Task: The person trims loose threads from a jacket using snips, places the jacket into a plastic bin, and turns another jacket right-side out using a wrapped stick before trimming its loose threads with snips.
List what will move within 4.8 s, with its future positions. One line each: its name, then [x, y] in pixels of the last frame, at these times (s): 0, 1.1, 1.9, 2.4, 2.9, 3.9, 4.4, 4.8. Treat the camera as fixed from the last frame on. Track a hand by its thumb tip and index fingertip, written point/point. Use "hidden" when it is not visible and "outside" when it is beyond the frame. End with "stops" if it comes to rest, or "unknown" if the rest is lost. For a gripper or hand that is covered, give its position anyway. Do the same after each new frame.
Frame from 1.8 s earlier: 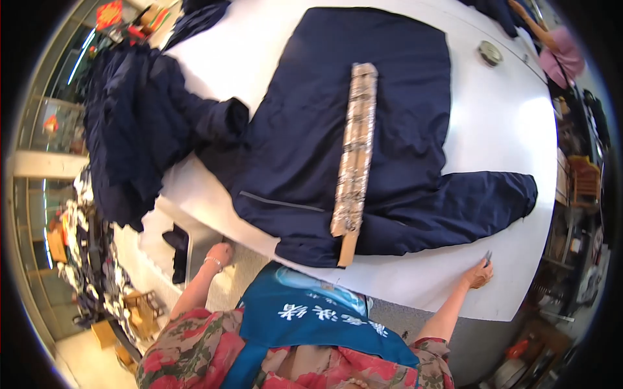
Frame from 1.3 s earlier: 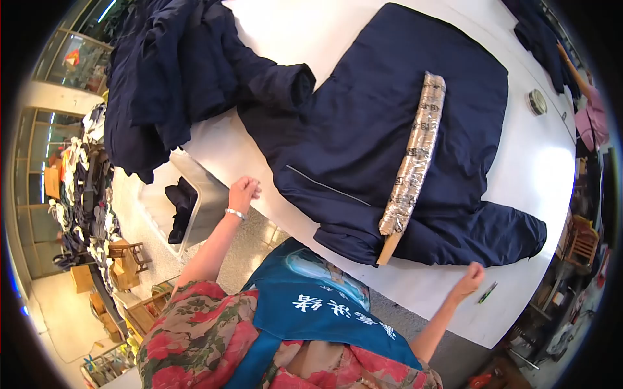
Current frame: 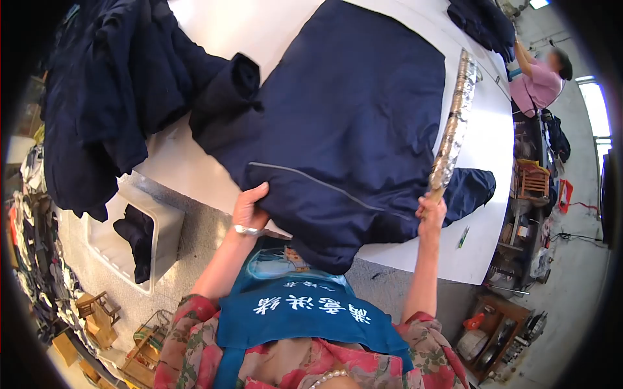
navy jacket with grey piping: [341, 146] [394, 225] [341, 214] [367, 201] [249, 185] [166, 172] [215, 120] [223, 138]
tape-wrapped wooden stick: [454, 131] [422, 268] stops
left hand: [265, 186]/[270, 174] [350, 222]/[358, 215] [254, 196]/[269, 192] [306, 283]/[299, 214] [207, 160]/[209, 147] [140, 143]/[141, 138] [129, 77]/[130, 72] unknown
right hand: [422, 198]/[429, 194] [370, 313]/[353, 300] [444, 264]/[441, 247] [334, 199]/[324, 191] [196, 91]/[188, 114] [233, 232]/[228, 224] [222, 104]/[217, 98] unknown

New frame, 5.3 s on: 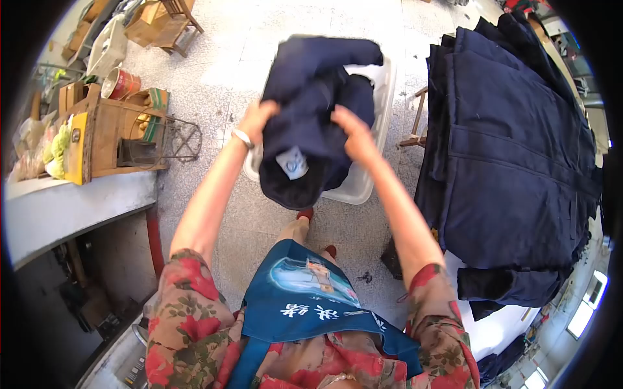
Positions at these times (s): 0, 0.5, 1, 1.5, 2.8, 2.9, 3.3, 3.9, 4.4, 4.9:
navy jacket with grey piping: [307, 112] [306, 131] [296, 126] [297, 122] [161, 168] stops
navy jacket with grey piping: [516, 160] [516, 160] [516, 160] [516, 160] [434, 107] [432, 95] [367, 64] [302, 24] outside [182, 39]
left hand: [278, 108]/[283, 99] [282, 191]/[272, 181] [282, 203]/[282, 201] [285, 147]/[285, 147] [277, 173]/[278, 172] [274, 177]/[277, 176] [271, 221]/[272, 218] [356, 170]/[352, 155] [347, 149]/[334, 139] [380, 147]/[372, 135]
right hand: [337, 132]/[333, 116] [330, 261]/[330, 253] [328, 242]/[328, 235] [338, 293]/[339, 289] [474, 170]/[465, 166] [450, 173]/[446, 170] [405, 206]/[403, 204] [431, 138]/[448, 128] [457, 146]/[470, 138] [460, 243]/[460, 241]

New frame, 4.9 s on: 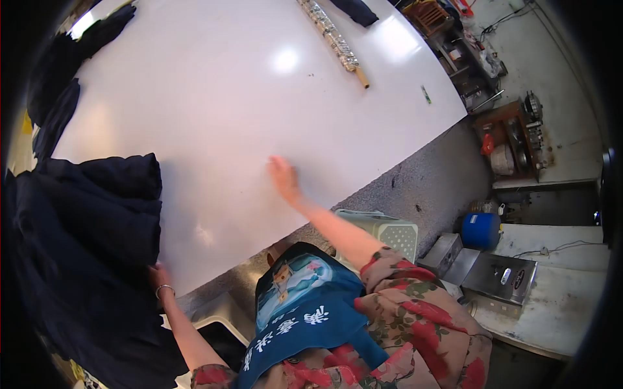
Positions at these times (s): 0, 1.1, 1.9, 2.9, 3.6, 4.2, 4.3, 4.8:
navy jacket with grey piping: [222, 345] [222, 345] [222, 345] [222, 345] [222, 345] [210, 379] [210, 380] outside
green thread snips: [425, 94] [421, 114] [264, 291] outside outside outside stops
left hand: [158, 261]/[152, 262] [178, 329]/[159, 327] [180, 353]/[166, 352] outside outside outside/[216, 387] outside/[216, 387] outside
right hand: [272, 165]/[273, 160] [421, 124]/[426, 121] [309, 245]/[303, 235] outside outside outside/[210, 388] stops

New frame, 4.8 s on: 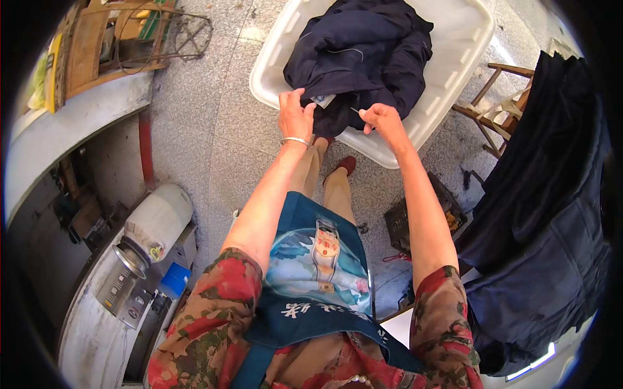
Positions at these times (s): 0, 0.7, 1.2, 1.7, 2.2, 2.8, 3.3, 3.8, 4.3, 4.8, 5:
navy jacket with grey piping: [358, 60] [354, 66] [344, 65] [345, 63] [352, 60] [358, 64] [400, 38] [362, 61] [366, 57] stops
green thread snips: [360, 114] [356, 120] [316, 116] [316, 108] [358, 113] [433, 96] [508, 88] [389, 145] [380, 226] [420, 294] [411, 331]
left hand: [313, 104]/[306, 94] [272, 143]/[265, 135] [294, 116]/[292, 116] [305, 118]/[303, 120] [279, 145]/[272, 135] [325, 87]/[316, 77] [360, 2]/outside [307, 91]/[289, 81] [306, 154]/[301, 142] [364, 230]/[368, 218] [417, 304]/[424, 296]
right hand: [362, 112]/[367, 123] [355, 121]/[357, 130] [315, 112]/[317, 121] [305, 109]/[315, 116] [349, 116]/[353, 121] [392, 101]/[393, 106] [479, 65]/[481, 59] [380, 140]/[380, 141] [385, 230]/[375, 227] [418, 302]/[421, 298] [413, 333]/[413, 332]

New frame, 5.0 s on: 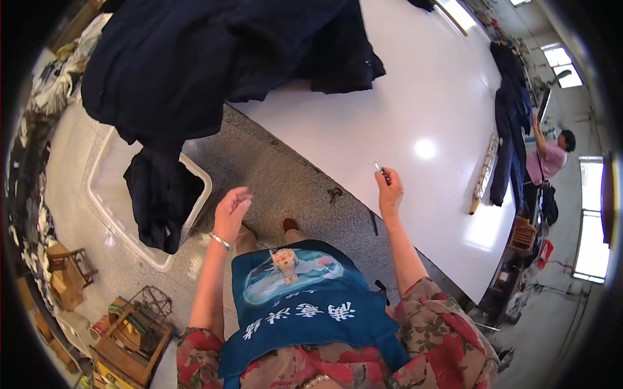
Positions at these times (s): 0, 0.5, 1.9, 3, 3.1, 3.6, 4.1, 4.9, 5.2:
tape-wrapped wooden stick: [485, 173] [485, 173] [485, 173] [485, 173] [485, 173] [485, 173] [483, 186] [499, 162] [209, 145]
green thread snips: [384, 174] [409, 172] [356, 117] stops
left hand: [248, 203]/[247, 192] [456, 252]/[471, 146] unknown
right hand: [376, 176]/[380, 172] [404, 174]/[409, 174] [442, 180]/[447, 182] [586, 242]/[594, 233] [587, 243]/[594, 234] [584, 245]/[588, 241] [469, 218]/[470, 218] [458, 225]/[463, 211] [299, 289]/[292, 269]

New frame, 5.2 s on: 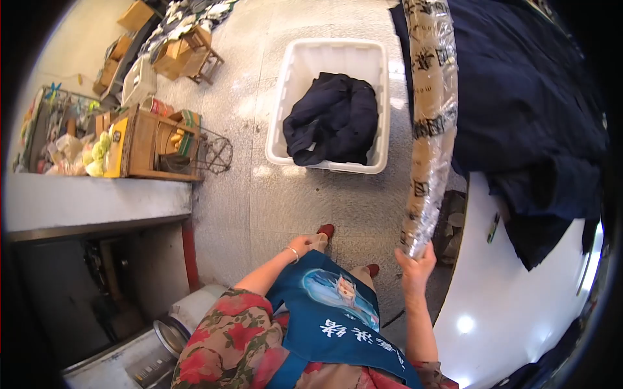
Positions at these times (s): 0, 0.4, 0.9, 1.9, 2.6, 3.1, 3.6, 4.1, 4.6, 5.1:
tape-wrapped wooden stick: [431, 131] [322, 158] [349, 166] [394, 135] [550, 317] [598, 241] hidden hidden hidden hidden
navy jacket with grey piping: [516, 92] [516, 92] [516, 92] [516, 92] [516, 92] [528, 87] [527, 80] [533, 85] [566, 107] [586, 216]
left hand: [312, 248]/[312, 244] [287, 270]/[286, 267] [293, 260]/[292, 257] [312, 226]/[312, 222] [452, 220]/[460, 196] [542, 168]/[547, 146] [468, 78]/[456, 55] [427, 16]/[422, 18] [522, 37]/[521, 37] unknown
right hand: [401, 251]/[414, 235] [348, 209]/[356, 204] [357, 219]/[362, 216] [379, 266]/[391, 256] [475, 309]/[480, 310] [548, 230]/[552, 228] [566, 229]/[570, 231] unknown

